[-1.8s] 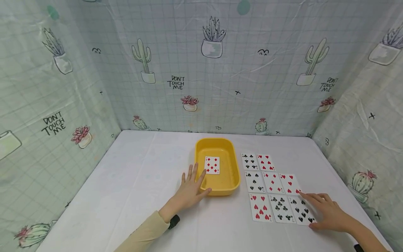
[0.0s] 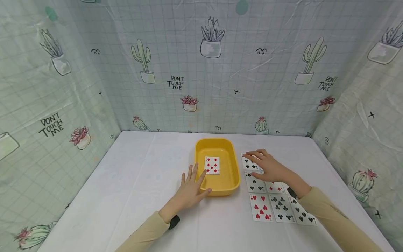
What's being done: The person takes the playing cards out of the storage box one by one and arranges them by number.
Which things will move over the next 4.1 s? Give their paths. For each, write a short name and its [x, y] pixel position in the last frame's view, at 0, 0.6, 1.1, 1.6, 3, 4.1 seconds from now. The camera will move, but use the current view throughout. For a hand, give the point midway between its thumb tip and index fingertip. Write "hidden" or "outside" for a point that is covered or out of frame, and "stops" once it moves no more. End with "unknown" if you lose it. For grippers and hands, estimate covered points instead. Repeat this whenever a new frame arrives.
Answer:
right hand: [246, 165] [230, 159] [218, 160] [211, 164] [210, 165] [213, 163]

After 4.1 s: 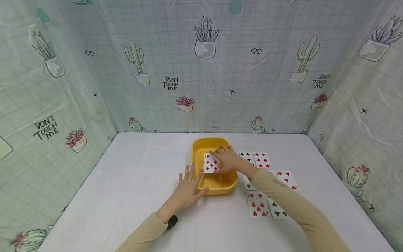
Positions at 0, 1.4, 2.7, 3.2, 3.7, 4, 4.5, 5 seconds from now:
eight of diamonds playing card: [212, 162] [238, 167] [281, 186] [300, 194] [314, 199] [321, 203] [320, 206] [317, 205]
right hand: [210, 163] [237, 168] [282, 186] [301, 194] [315, 199] [322, 204] [320, 204] [318, 205]

